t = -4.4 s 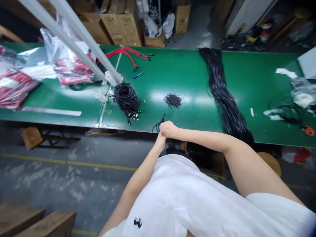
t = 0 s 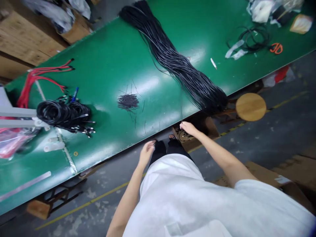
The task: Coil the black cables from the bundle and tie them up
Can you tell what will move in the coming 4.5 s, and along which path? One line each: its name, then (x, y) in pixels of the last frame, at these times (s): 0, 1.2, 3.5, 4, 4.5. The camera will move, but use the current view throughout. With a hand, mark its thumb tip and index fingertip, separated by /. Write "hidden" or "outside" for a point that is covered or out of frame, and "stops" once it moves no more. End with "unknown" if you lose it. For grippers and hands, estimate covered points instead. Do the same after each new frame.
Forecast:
black cable: (182, 115) (201, 126) (223, 148) (225, 130) (245, 79)
left hand: (154, 147)/(152, 141) (199, 140)/(202, 141) (249, 190)/(252, 174) (228, 152)/(228, 149) (253, 123)/(281, 120)
right hand: (179, 121)/(182, 126) (193, 114)/(196, 120) unknown

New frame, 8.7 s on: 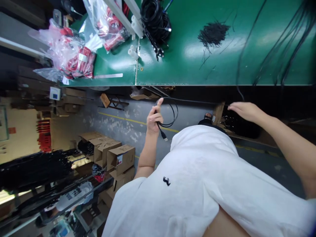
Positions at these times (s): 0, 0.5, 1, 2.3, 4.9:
black cable: (168, 115) (193, 115) (195, 116) (190, 111) (199, 93)
left hand: (155, 106)/(158, 99) (198, 115)/(199, 120) (191, 106)/(196, 109) (187, 102)/(192, 105) (203, 87)/(206, 97)
right hand: (226, 108)/(227, 112) (206, 110)/(208, 112) (200, 99)/(200, 103) (202, 92)/(198, 95) unknown

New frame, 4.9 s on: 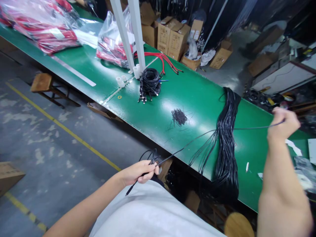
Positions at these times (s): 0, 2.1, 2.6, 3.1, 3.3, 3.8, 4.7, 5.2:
black cable: (152, 161) hidden (202, 112) (179, 133) (182, 123) (161, 147) (92, 183) (127, 190)
right hand: (283, 109)/(270, 107) (231, 98)/(233, 98) (265, 77)/(261, 76) unknown

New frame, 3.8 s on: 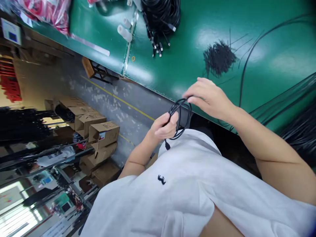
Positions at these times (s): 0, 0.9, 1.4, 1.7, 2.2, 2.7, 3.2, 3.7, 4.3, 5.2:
black cable: (180, 118) (135, 143) (156, 151) (165, 154) (150, 131) (163, 142) (161, 139) (162, 145) (150, 130) (164, 154)
left hand: (168, 108)/(169, 122) (115, 141)/(120, 151) (159, 152)/(165, 151) (161, 156)/(166, 158) (134, 128)/(142, 125) (164, 152)/(171, 149) (150, 134)/(152, 143) (165, 151)/(171, 148) (130, 130)/(137, 129) (162, 166)/(167, 162)
right hand: (192, 101)/(185, 95) (184, 136)/(188, 135) (169, 156)/(171, 151) (170, 144)/(171, 142) (203, 125)/(202, 125) (169, 145)/(174, 143) (197, 130)/(198, 128) (169, 155)/(174, 152) (211, 130)/(213, 131) (169, 148)/(168, 146)

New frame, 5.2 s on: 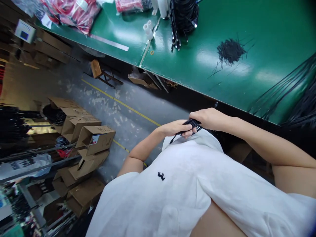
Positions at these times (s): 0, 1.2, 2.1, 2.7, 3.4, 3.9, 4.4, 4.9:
black cable: (191, 126) (194, 93) (206, 87) (183, 95) (193, 102) (190, 91) (200, 95) (188, 94)
black twist tie: hidden (233, 77) (208, 90) hidden hidden hidden hidden hidden
left hand: (196, 129)/(196, 133) (198, 94)/(194, 105) (205, 84)/(204, 93) (196, 96)/(197, 96) (202, 98)/(199, 102) (201, 92)/(199, 80) (199, 87)/(197, 84) (189, 90)/(189, 90)
right hand: (194, 122)/(192, 122) (227, 80)/(226, 81) (203, 88)/(202, 91) (197, 95)/(195, 96) (201, 97)/(202, 99) (201, 87)/(201, 89) (199, 83)/(198, 85) (191, 88)/(189, 90)

